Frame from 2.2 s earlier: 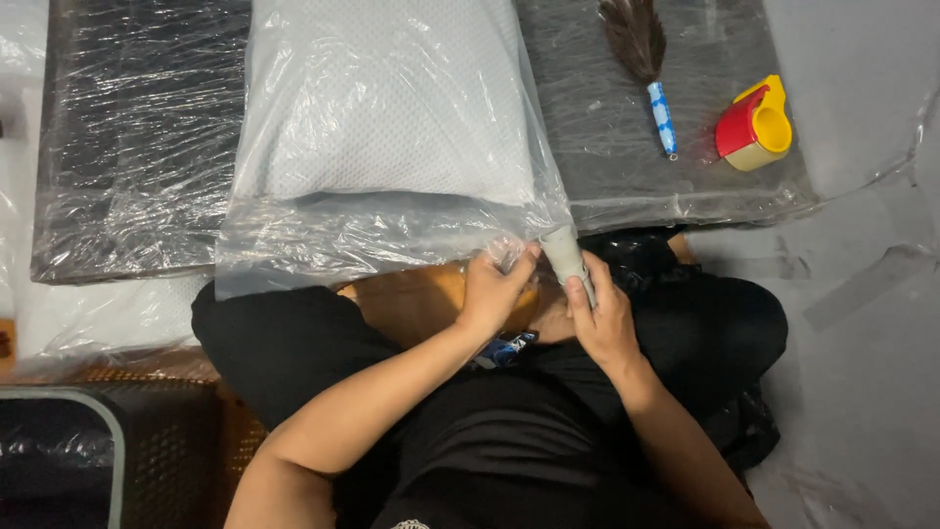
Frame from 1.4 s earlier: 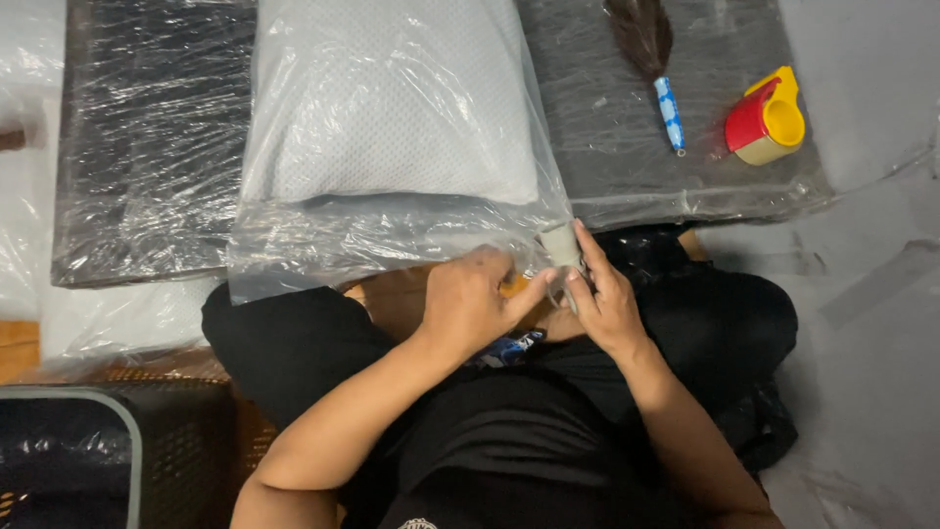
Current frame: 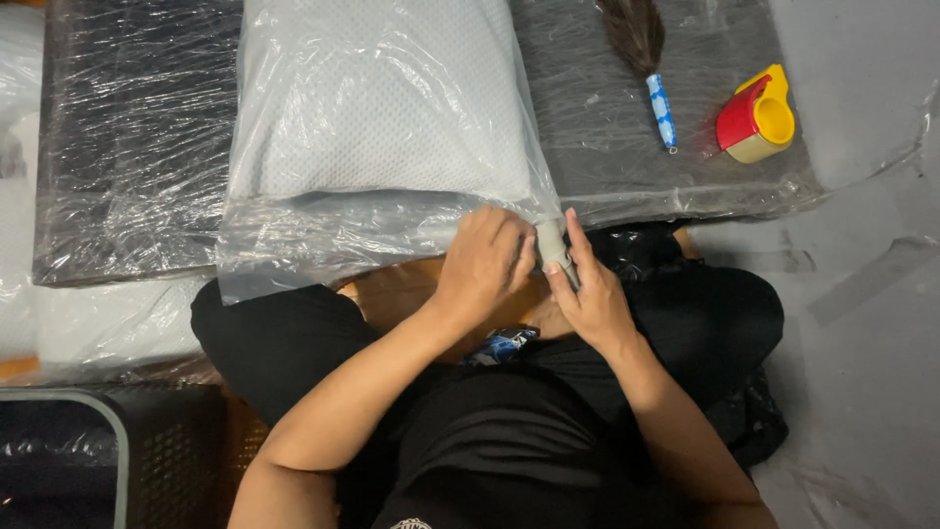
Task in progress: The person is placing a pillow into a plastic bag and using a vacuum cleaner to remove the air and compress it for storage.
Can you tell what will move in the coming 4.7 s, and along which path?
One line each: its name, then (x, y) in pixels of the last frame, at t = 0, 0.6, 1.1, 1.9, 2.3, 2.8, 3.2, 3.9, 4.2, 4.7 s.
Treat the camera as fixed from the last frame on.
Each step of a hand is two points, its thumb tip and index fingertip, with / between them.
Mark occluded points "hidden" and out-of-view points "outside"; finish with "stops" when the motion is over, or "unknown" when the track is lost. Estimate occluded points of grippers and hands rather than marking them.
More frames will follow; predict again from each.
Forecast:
vacuum hose with grey nozzle: (555, 253) (552, 250) (546, 242) (535, 255) (543, 261) (538, 257) (540, 260) (534, 265) (528, 268) (521, 271)
left hand: (534, 236)/(526, 238) (531, 227)/(529, 223) (537, 237)/(530, 236) (560, 301)/(545, 277) (559, 299)/(534, 283) (557, 283)/(534, 277) (551, 289)/(534, 280) (543, 290)/(541, 270) (545, 289)/(537, 273) (533, 295)/(529, 284)
right hand: (549, 273)/(569, 214) (549, 271)/(563, 214) (538, 242)/(551, 191) (537, 217)/(548, 202) (542, 227)/(537, 221) (548, 221)/(541, 232) (523, 174)/(519, 197) (506, 219)/(503, 218) (505, 224)/(501, 217) (502, 228)/(498, 223)

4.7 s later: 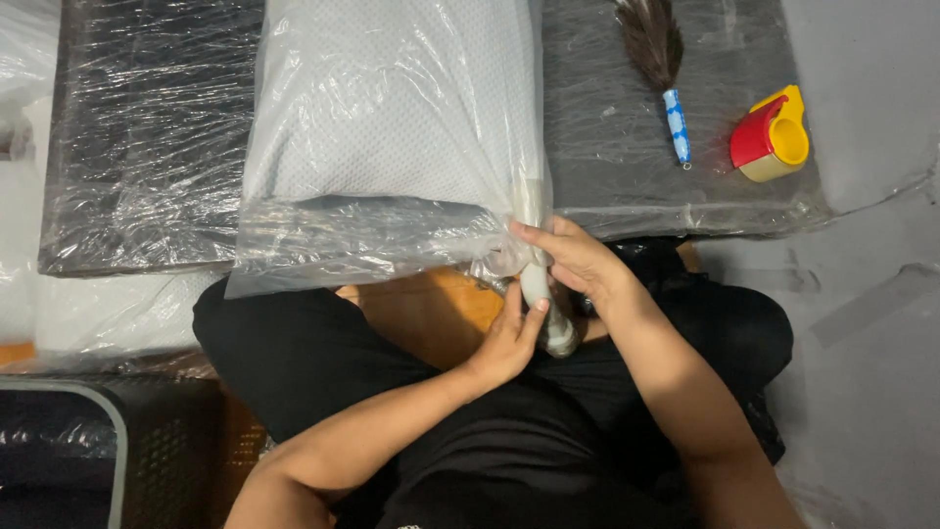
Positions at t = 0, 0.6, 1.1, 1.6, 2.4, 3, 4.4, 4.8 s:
white pillow in clear plastic bag: (397, 135) (399, 136) (398, 138) (397, 137) (404, 135) (406, 136) (416, 115) (417, 122)
left hand: (546, 299)/(542, 288) (533, 277)/(507, 264) (517, 277)/(510, 289) (514, 243)/(505, 251) (519, 255)/(549, 294) (527, 296)/(508, 303) (382, 90)/(296, 57) (363, 100)/(290, 90)
right hand: (518, 231)/(513, 226) (508, 235)/(508, 225) (516, 222)/(514, 227) (508, 236)/(513, 225) (502, 242)/(505, 262) (508, 245)/(519, 254) (504, 236)/(503, 242) (501, 236)/(502, 241)

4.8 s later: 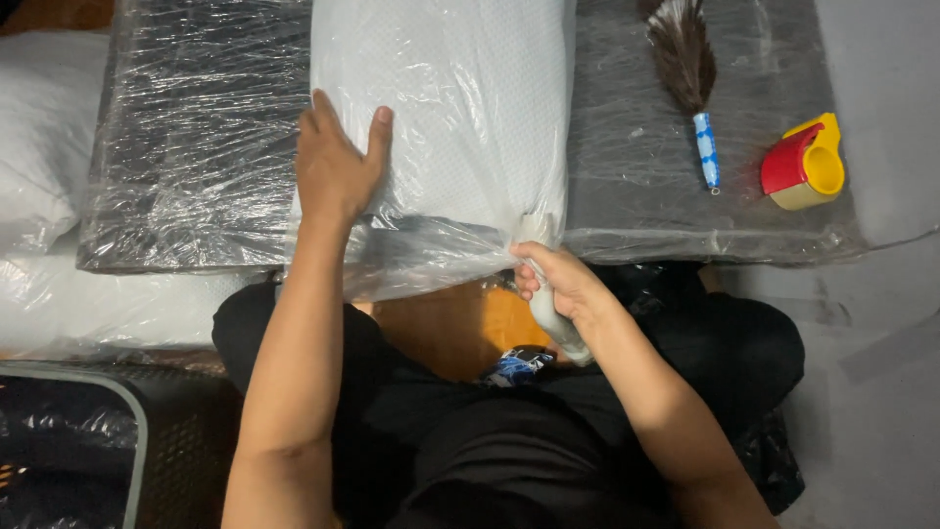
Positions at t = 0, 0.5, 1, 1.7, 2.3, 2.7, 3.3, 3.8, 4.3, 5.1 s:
white pillow in clear plastic bag: (438, 135) (441, 136) (445, 132) (428, 160) (388, 181) (397, 165) (410, 133) (433, 132) (421, 162) (445, 112)
vacuum hose with grey nozzle: (543, 301) (549, 299) (549, 299) (549, 305) (519, 283) (517, 290) (523, 297) (523, 304) (529, 320) (540, 319)
left hand: (385, 113)/(314, 97) (391, 116)/(322, 102) (322, 166)/(262, 130) outside outside outside outside outside unknown
right hand: (516, 252)/(516, 257) (519, 249)/(517, 252) (523, 246)/(524, 252) (521, 231)/(525, 244) (496, 197)/(499, 215) (495, 212)/(498, 228) (498, 221)/(500, 232) (500, 239)/(507, 253) (496, 252)/(510, 269) (508, 270)/(519, 287)

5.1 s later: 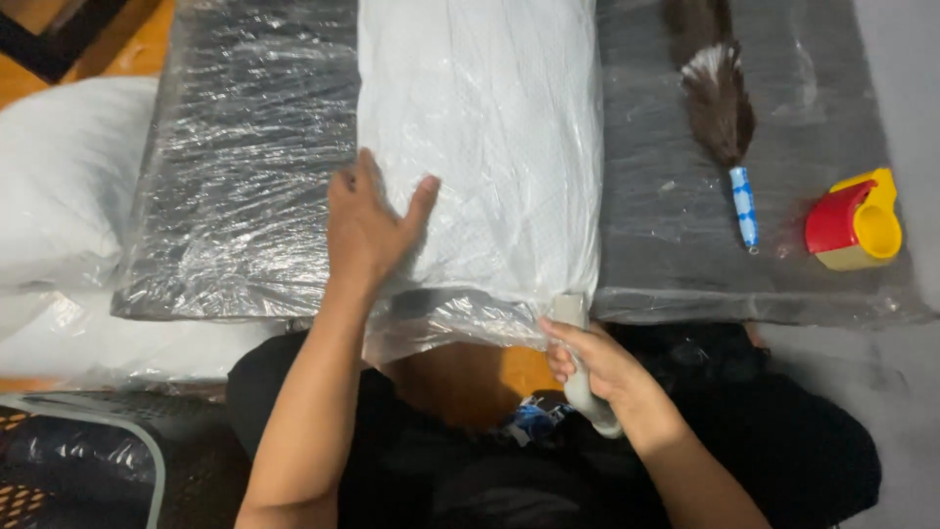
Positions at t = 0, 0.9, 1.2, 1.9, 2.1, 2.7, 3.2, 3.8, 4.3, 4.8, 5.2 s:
left hand: (432, 179)/(362, 157) (431, 172)/(367, 156) (432, 173)/(368, 158) (434, 179)/(373, 163) (435, 178)/(374, 162) (438, 181)/(375, 165) (438, 183)/(376, 165) (439, 184)/(378, 167) (442, 187)/(380, 169) stops
right hand: (543, 321)/(555, 338) (533, 322)/(548, 336) (532, 322)/(547, 337) (531, 324)/(544, 339) (530, 323)/(543, 340) (526, 323)/(542, 340) stops

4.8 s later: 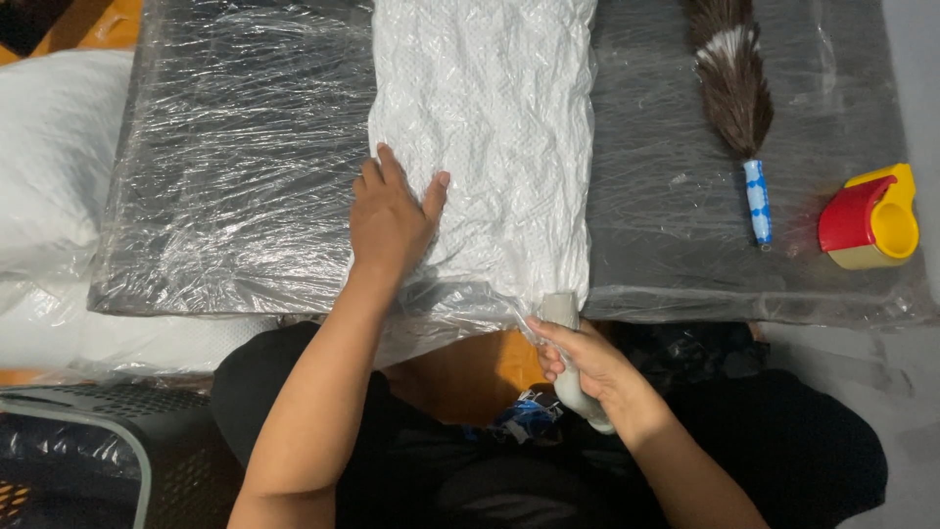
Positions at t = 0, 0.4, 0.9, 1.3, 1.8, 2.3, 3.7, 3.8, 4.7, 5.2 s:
white pillow in clear plastic bag: (480, 159) (481, 159) (481, 159) (481, 159) (482, 160) (485, 157) (489, 153) (492, 152) (491, 180) (492, 169)
left hand: (447, 173)/(383, 153) (448, 175)/(385, 154) (449, 175)/(387, 156) (448, 174)/(387, 155) (451, 177)/(390, 157) (452, 177)/(391, 155) (456, 173)/(397, 137) (461, 176)/(407, 130) (483, 196)/(420, 128) (483, 197)/(419, 128)

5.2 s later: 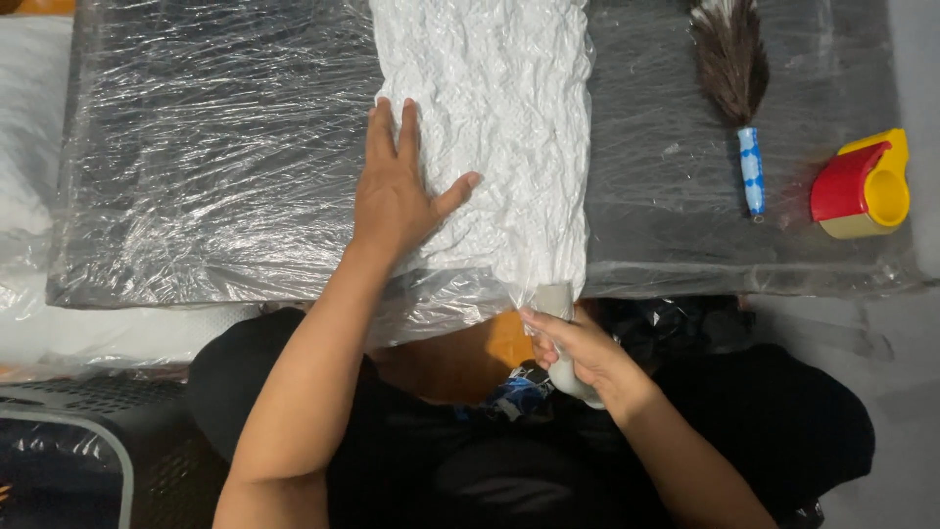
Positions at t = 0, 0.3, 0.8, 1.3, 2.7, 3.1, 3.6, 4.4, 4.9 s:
white pillow in clear plastic bag: (485, 147) (486, 146) (485, 144) (483, 142) (485, 96) (490, 93) (488, 92) (488, 98) (472, 92)
vacuum hose with grey nozzle: (562, 357) (562, 359) (563, 359) (561, 359) (552, 332) (546, 308) (543, 304) (550, 299) (547, 316)
left hand: (476, 177)/(405, 103) (478, 177)/(407, 105) (481, 175)/(409, 106) (480, 175)/(407, 107) outside outside outside outside outside
right hand: (527, 316)/(529, 324) (526, 315)/(528, 322) (523, 311)/(537, 325) (522, 311)/(535, 326) (520, 304)/(522, 315) (518, 306)/(514, 313) (515, 311)/(515, 319) (524, 306)/(515, 310) (518, 299)/(519, 309)

